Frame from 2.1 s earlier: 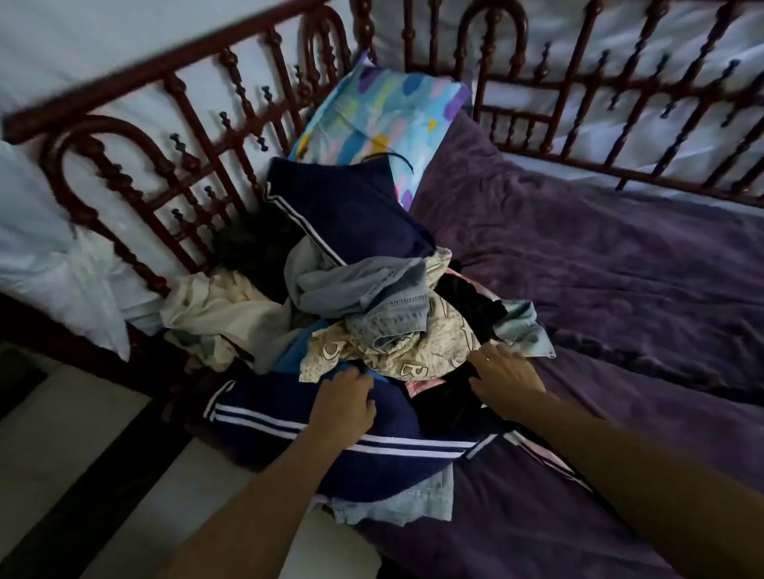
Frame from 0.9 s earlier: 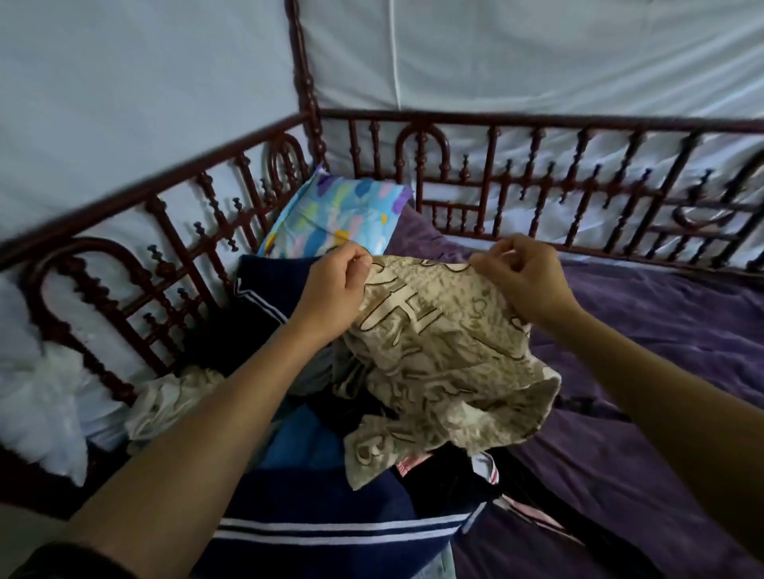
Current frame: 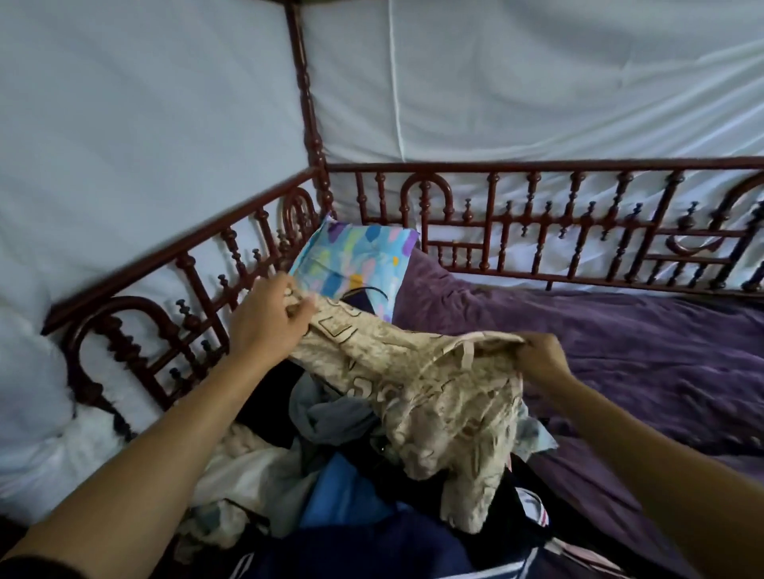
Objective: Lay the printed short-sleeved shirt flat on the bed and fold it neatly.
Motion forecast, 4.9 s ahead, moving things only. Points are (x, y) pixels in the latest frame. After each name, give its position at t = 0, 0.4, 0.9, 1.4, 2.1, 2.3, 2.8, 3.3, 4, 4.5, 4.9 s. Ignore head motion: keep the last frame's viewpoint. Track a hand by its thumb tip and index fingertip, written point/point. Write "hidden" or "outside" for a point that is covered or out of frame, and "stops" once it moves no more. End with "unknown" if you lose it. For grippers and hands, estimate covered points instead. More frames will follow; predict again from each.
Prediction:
beige letter-print short-sleeved shirt: (430, 388) (493, 368) (536, 331) (651, 417) outside outside outside outside outside outside outside
left hand: (313, 295)/(296, 291) (494, 384)/(464, 357) (471, 213)/(480, 227) (580, 351)/(573, 325) outside outside outside outside outside (717, 533)/(680, 515) (717, 542)/(700, 545)
right hand: (515, 352)/(502, 355) (535, 315)/(533, 329) (726, 246)/(700, 224) outside outside outside outside outside outside outside outside

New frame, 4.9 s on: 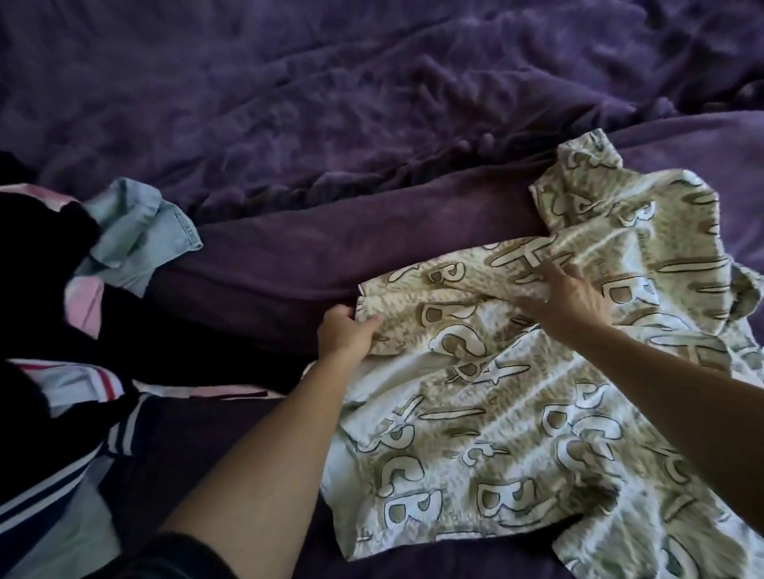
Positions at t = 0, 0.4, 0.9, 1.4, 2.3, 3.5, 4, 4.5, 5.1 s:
beige letter-print short-sleeved shirt: (525, 382) (524, 372) (513, 382) (521, 369) (511, 317) (504, 393) (505, 375) (551, 352) (525, 280)
left hand: (380, 315)/(364, 322) (313, 159)/(318, 167) (334, 371)/(336, 369) (358, 281)/(348, 297) (354, 367)/(342, 360) (412, 530)/(416, 502) (436, 494)/(445, 471) (426, 410)/(424, 409) (384, 224)/(372, 214)
right hand: (517, 300)/(532, 273) (548, 236)/(543, 241) (499, 319)/(500, 296) (504, 267)/(512, 243) (465, 398)/(466, 347) outside outside/(620, 555) (747, 332)/(728, 338) (664, 133)/(664, 128)

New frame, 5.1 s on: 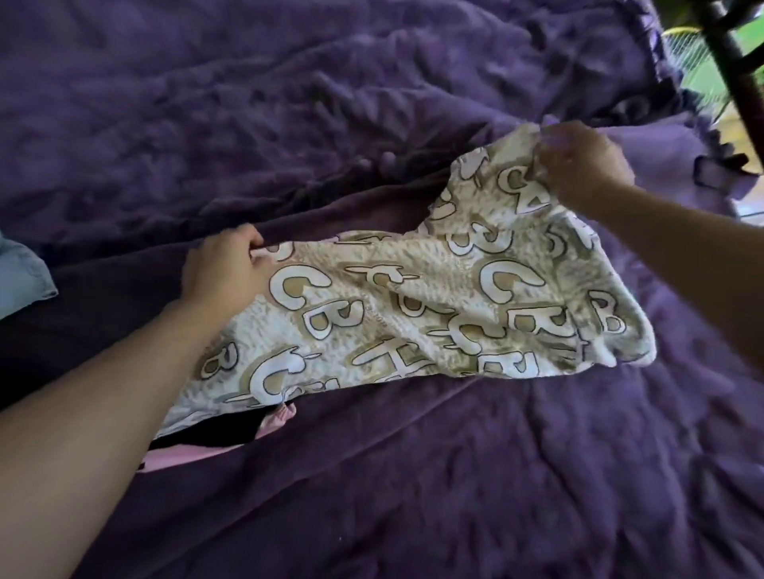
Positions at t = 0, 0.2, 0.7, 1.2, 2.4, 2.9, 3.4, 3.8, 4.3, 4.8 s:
beige letter-print short-sleeved shirt: (430, 304) (406, 305) (388, 308) (390, 300) (424, 303) (387, 310) (319, 321) (300, 317) (208, 334) (243, 329)
left hand: (274, 254)/(260, 243) (238, 288)/(214, 267) (107, 317)/(106, 316) (409, 336)/(410, 310) (496, 332)/(493, 318) (362, 332)/(378, 329) (363, 375)/(365, 345) (295, 362)/(307, 349) (53, 405)/(69, 390) (220, 355)/(189, 318)
right hand: (545, 148)/(546, 144) (455, 238)/(452, 205) (394, 320)/(395, 280) (510, 185)/(529, 167) (596, 267)/(608, 253) (495, 293)/(488, 261) (447, 265)/(464, 243) (361, 275)/(393, 246) (205, 301)/(183, 266) (255, 330)/(266, 285)

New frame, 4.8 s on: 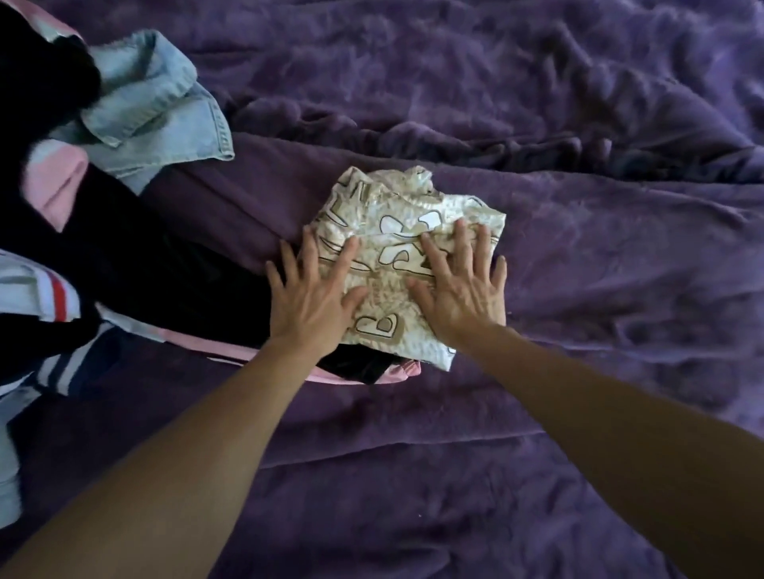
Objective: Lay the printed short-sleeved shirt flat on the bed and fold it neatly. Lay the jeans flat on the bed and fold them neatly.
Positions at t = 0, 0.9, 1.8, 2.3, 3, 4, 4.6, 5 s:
beige letter-print short-sleeved shirt: (394, 269) outside outside outside stops
left hand: (364, 285)/(347, 236) (752, 452)/(749, 402) outside outside unknown
right hand: (411, 275)/(432, 232) outside outside outside unknown

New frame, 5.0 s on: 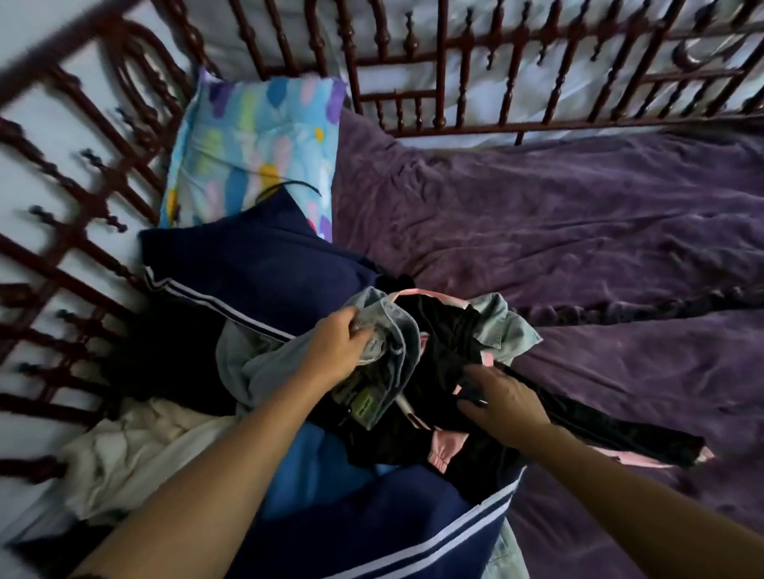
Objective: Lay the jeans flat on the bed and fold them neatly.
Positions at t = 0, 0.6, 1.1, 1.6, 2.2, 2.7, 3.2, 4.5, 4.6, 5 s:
light blue jeans with green tag: (346, 358) (269, 327) (311, 311) outside outside outside outside outside outside (761, 459)
left hand: (369, 327)/(363, 331) (126, 260)/(103, 246) outside unknown
right hand: (458, 404)/(463, 366) (448, 336)/(431, 338) unknown

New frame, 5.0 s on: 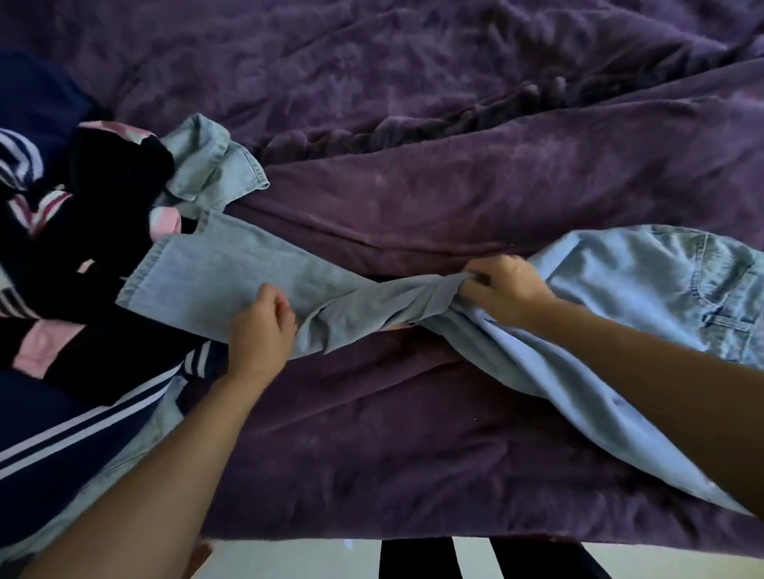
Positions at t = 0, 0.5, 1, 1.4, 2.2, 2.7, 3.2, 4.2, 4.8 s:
light blue jeans with green tag: (477, 316) (510, 296) (519, 293) (502, 308) (509, 289) (514, 282) (538, 338) (506, 389) (470, 346)
black jacket with pink trim: (84, 257) (84, 257) (112, 271) (102, 287) (90, 278) (95, 275) stops
left hand: (287, 310)/(286, 313) (364, 345)/(342, 291) (318, 250)/(322, 265) (289, 291)/(276, 277) (257, 346)/(280, 325) (331, 313)/(337, 269) (224, 324)/(246, 307) (324, 413)/(313, 365) (208, 208)/(194, 218)
right hand: (464, 282)/(469, 293) (522, 236)/(532, 258) (537, 226)/(548, 251) (484, 241)/(502, 256) (477, 217)/(484, 232) (517, 356)/(519, 294) (583, 390)/(555, 356) (450, 281)/(459, 285) (431, 197)/(435, 201)

